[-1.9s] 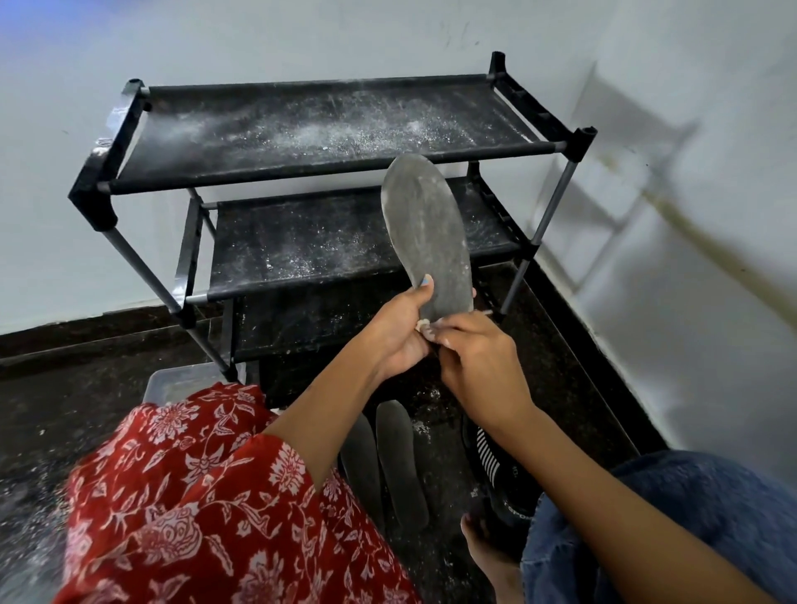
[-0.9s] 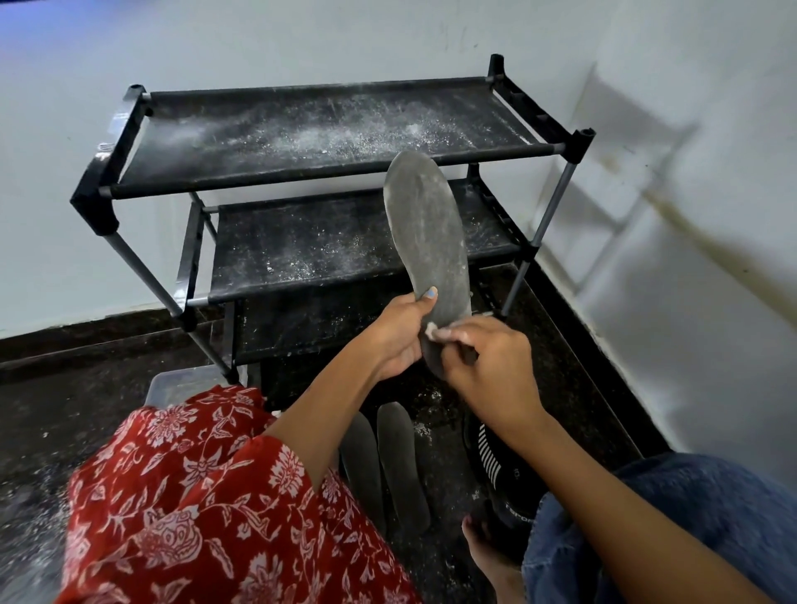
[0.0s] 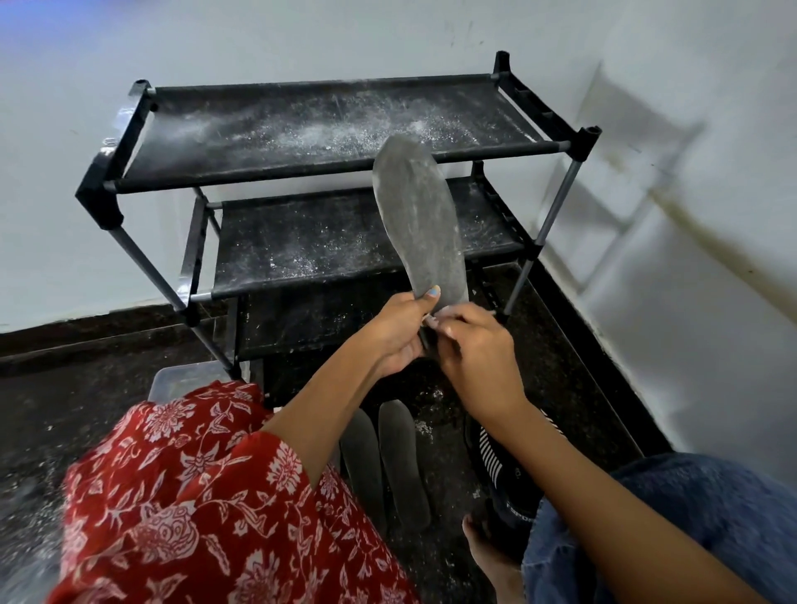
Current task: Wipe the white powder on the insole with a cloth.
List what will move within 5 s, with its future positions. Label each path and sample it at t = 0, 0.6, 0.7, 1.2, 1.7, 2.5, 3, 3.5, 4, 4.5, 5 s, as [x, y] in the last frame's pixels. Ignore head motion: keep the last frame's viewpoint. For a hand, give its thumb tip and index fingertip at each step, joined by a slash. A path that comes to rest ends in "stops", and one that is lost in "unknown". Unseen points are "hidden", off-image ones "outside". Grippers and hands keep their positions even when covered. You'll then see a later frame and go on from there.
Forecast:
gray insole: [426, 239] [415, 242] [417, 242] [421, 253] [426, 258] [427, 261] [421, 252] [411, 251] [413, 254] [404, 254] [400, 255]
small white cloth: [428, 320] [416, 344] [423, 359] [437, 351] [450, 323] [448, 337] [450, 331] [439, 339] [414, 348] [441, 325] [406, 357]
left hand: [435, 292]/[455, 303] [426, 289]/[442, 303] [424, 289]/[446, 303] [430, 298]/[450, 313] [436, 304]/[455, 315] [435, 307]/[458, 315] [430, 298]/[453, 306] [423, 296]/[440, 303] [422, 300]/[435, 311] [411, 297]/[428, 305] [410, 298]/[431, 307]
right hand: [436, 328]/[428, 324] [433, 364]/[422, 360] [438, 367]/[431, 366] [451, 351]/[448, 353] [460, 334]/[456, 332] [456, 348]/[450, 345] [462, 349]/[452, 337] [448, 352]/[440, 341] [427, 356]/[414, 345] [454, 324]/[449, 326] [421, 366]/[413, 363]

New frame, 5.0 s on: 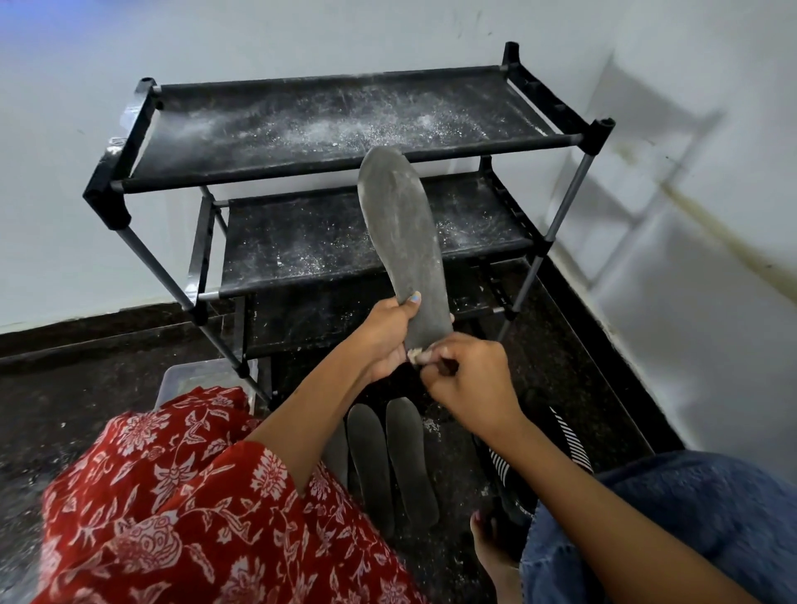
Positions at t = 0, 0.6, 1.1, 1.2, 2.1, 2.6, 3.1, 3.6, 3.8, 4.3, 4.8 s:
gray insole: [408, 253] [409, 245] [416, 253] [413, 254] [426, 322] [436, 341] [435, 338] [426, 317] [428, 341] [450, 391] [441, 396]
small white cloth: [415, 356] [424, 334] [420, 351] [432, 308] [451, 351] [450, 299] [444, 302] [404, 337] [426, 304] [427, 297] [419, 317]
left hand: [418, 296]/[440, 305] [422, 289]/[444, 301] [427, 293]/[452, 306] [427, 291]/[450, 300] [415, 281]/[439, 290] [426, 300]/[448, 300] [423, 298]/[445, 298] [409, 286]/[431, 288] [419, 304]/[436, 290] [434, 351]/[465, 320] [433, 352]/[468, 317]
right hand: [430, 365]/[422, 362] [441, 346]/[432, 339] [439, 354]/[429, 352] [452, 328]/[439, 318] [456, 348]/[438, 339] [460, 315]/[451, 300] [455, 322]/[442, 305] [417, 363]/[405, 356] [445, 321]/[435, 311] [435, 316]/[420, 300] [424, 320]/[417, 303]

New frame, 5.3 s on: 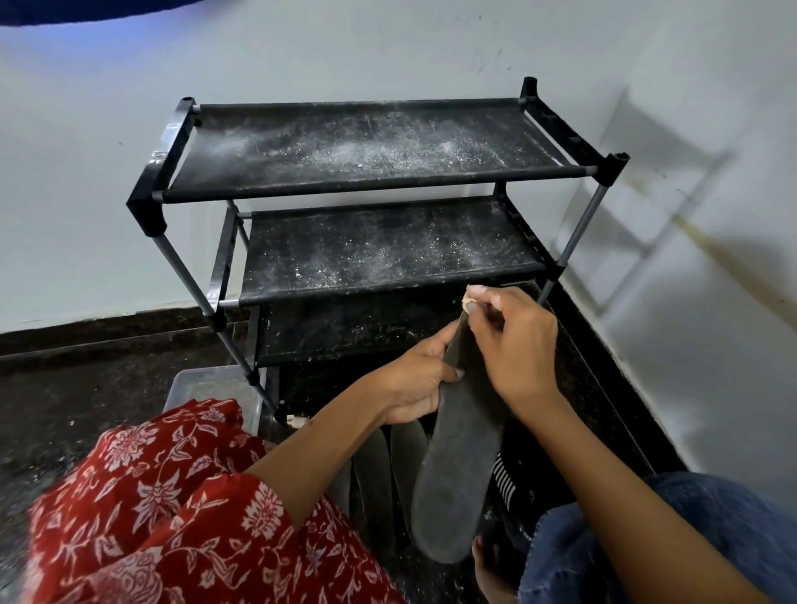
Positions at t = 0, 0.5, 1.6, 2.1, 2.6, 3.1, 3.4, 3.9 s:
gray insole: [466, 426] [460, 422] [448, 420] [433, 399] [429, 385] [439, 329] [429, 375] [440, 322]
small white cloth: [468, 304] [479, 300] [481, 301] [471, 325] [423, 341] [408, 365] [427, 338] [414, 346]
left hand: [467, 377]/[492, 318] [456, 378]/[490, 325] [455, 346]/[476, 316] [425, 326]/[441, 297] [424, 318]/[442, 312] [430, 298]/[445, 305] [440, 320]/[456, 331] [418, 297]/[447, 304]
right hand: [473, 300]/[469, 286] [492, 306]/[488, 289] [493, 308]/[488, 300] [484, 335]/[475, 324] [434, 362]/[424, 353] [418, 370]/[414, 369] [437, 338]/[435, 327] [420, 355]/[421, 358]

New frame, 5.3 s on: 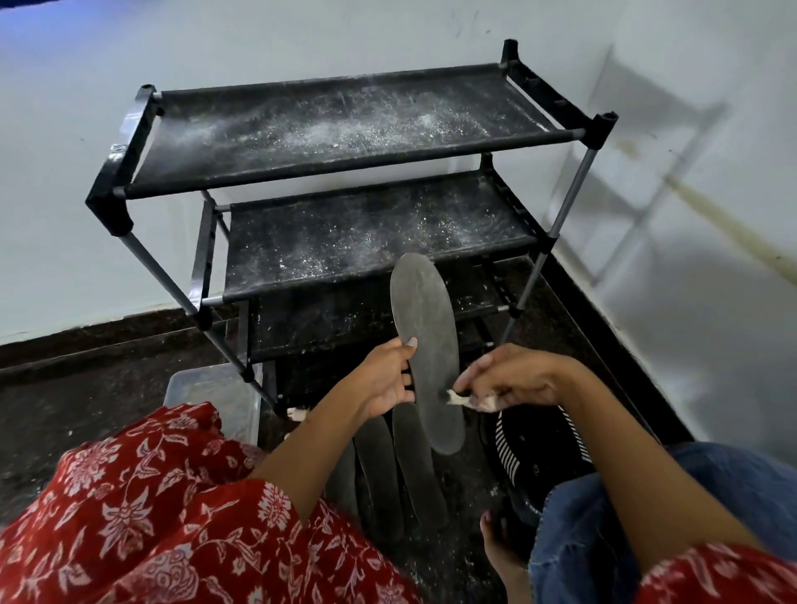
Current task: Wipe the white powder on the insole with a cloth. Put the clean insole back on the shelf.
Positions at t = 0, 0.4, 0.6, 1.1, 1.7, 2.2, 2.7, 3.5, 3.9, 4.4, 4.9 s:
gray insole: [430, 351] [447, 415] [450, 426] [456, 439] [457, 445] [450, 436] stops
small white cloth: [466, 400] [465, 442] [463, 453] hidden hidden [451, 453] [288, 376] [182, 441] [191, 450] [184, 460] [184, 460]
left hand: [416, 343]/[430, 341] [429, 403]/[440, 412] [439, 429]/[446, 437] [458, 466]/[463, 464] [463, 478]/[465, 475] [454, 457]/[452, 465] [281, 364]/[285, 366] [168, 444]/[174, 441] [180, 452]/[180, 463] [210, 403]/[205, 415] [334, 419]/[324, 428]
right hand: [478, 404]/[459, 396] [469, 445]/[469, 442] [464, 447]/[470, 446] [471, 457]/[481, 459] [468, 477]/[482, 477] [448, 447]/[455, 455] [286, 372]/[286, 364] [183, 448]/[170, 446] [191, 450]/[173, 447] [262, 396]/[255, 396] [365, 420]/[367, 427]

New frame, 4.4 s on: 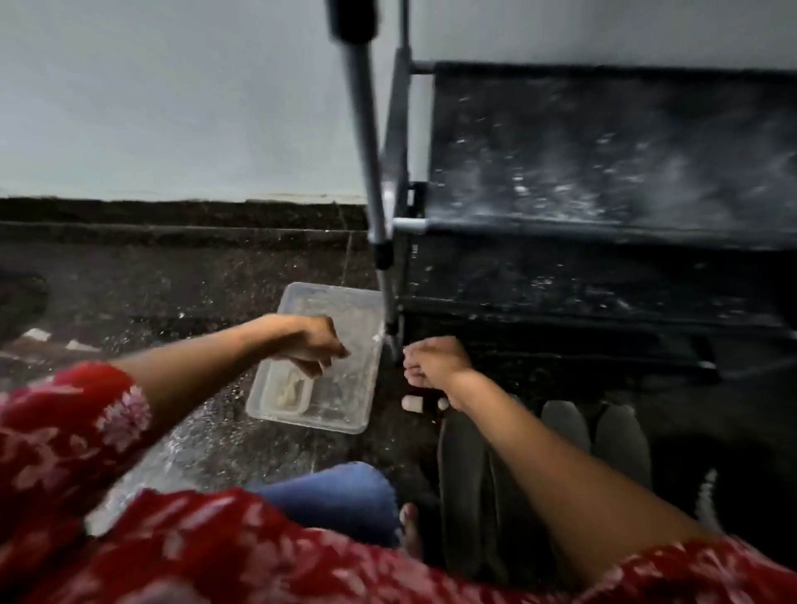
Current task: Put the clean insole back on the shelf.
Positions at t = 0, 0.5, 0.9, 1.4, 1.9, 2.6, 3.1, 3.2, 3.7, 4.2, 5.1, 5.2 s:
gray insole: [625, 455] [625, 455] [625, 455] [625, 455] [625, 455] [625, 455] [625, 455] [625, 455] [625, 455] [625, 455] [630, 486] [628, 486]
gray insole: [462, 486] [462, 486] [462, 486] [464, 474] [475, 488] [571, 453] [564, 206] [550, 182] [511, 164] [501, 167] stops
gray insole: [511, 504] [511, 504] [511, 504] [514, 470] [517, 492] [677, 428] [683, 210] [634, 190] [596, 168] [593, 160] stops
gray insole: [567, 430] [567, 430] [567, 430] [567, 430] [567, 430] [567, 430] [567, 430] [567, 430] [567, 430] [567, 430] [573, 478] [571, 478]
left hand: [345, 352]/[336, 364] [493, 418]/[470, 419] [473, 484]/[441, 479] [468, 491]/[433, 474] [455, 496]/[455, 491] [532, 465]/[543, 462] [522, 197]/[546, 181] [513, 178]/[535, 171] [485, 155]/[483, 171] [477, 229]/[459, 221] [585, 503]/[550, 497] [580, 510]/[539, 499]
right hand: [409, 361]/[405, 363] [538, 435]/[543, 449] [524, 497]/[534, 513] [517, 497]/[537, 498] [525, 517]/[531, 516] [700, 468]/[680, 459] [726, 231]/[692, 239] [667, 209]/[652, 205] [641, 163]/[638, 165] outside [634, 505]/[654, 517] [625, 507]/[658, 516]

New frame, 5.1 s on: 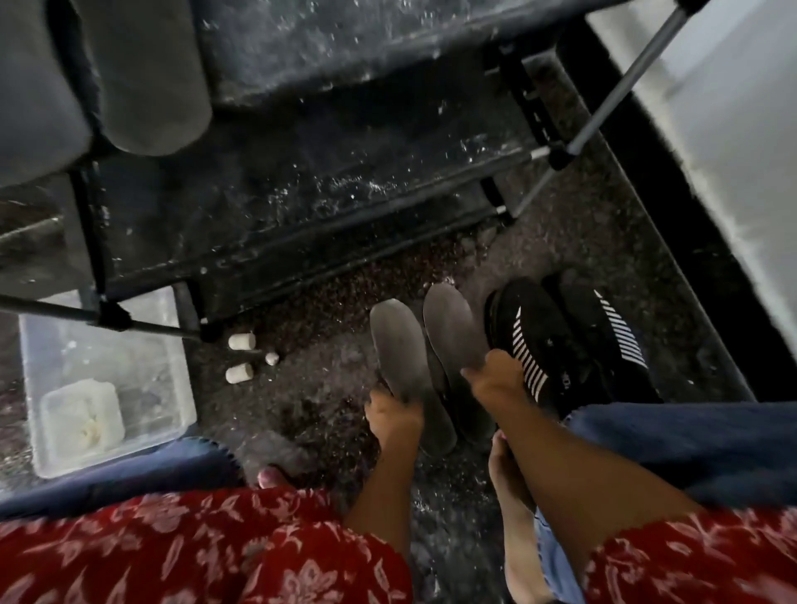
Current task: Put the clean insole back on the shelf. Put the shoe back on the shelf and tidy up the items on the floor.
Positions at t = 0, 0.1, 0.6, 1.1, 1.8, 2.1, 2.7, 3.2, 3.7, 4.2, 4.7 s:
gray insole: [458, 351] [458, 352] [458, 348] [460, 353] [597, 108] outside outside outside stops
gray insole: [407, 370] [407, 370] [407, 372] [413, 367] [396, 221] [350, 45] outside outside stops
left hand: [415, 390]/[392, 396] [416, 397]/[384, 403] [414, 391]/[379, 391] [406, 384]/[404, 386] [367, 271]/[377, 250] [310, 58]/[317, 54] outside/[260, 2] outside [681, 342]/[636, 322] [633, 449]/[601, 423] [618, 419]/[603, 410]
right hand: [462, 368]/[484, 367] [457, 372]/[487, 365] [460, 377]/[492, 358] [480, 371]/[481, 368] [623, 144]/[613, 111] [533, 3]/[546, 10] outside outside [681, 327]/[679, 317] [630, 431]/[624, 409] [655, 401]/[633, 397]

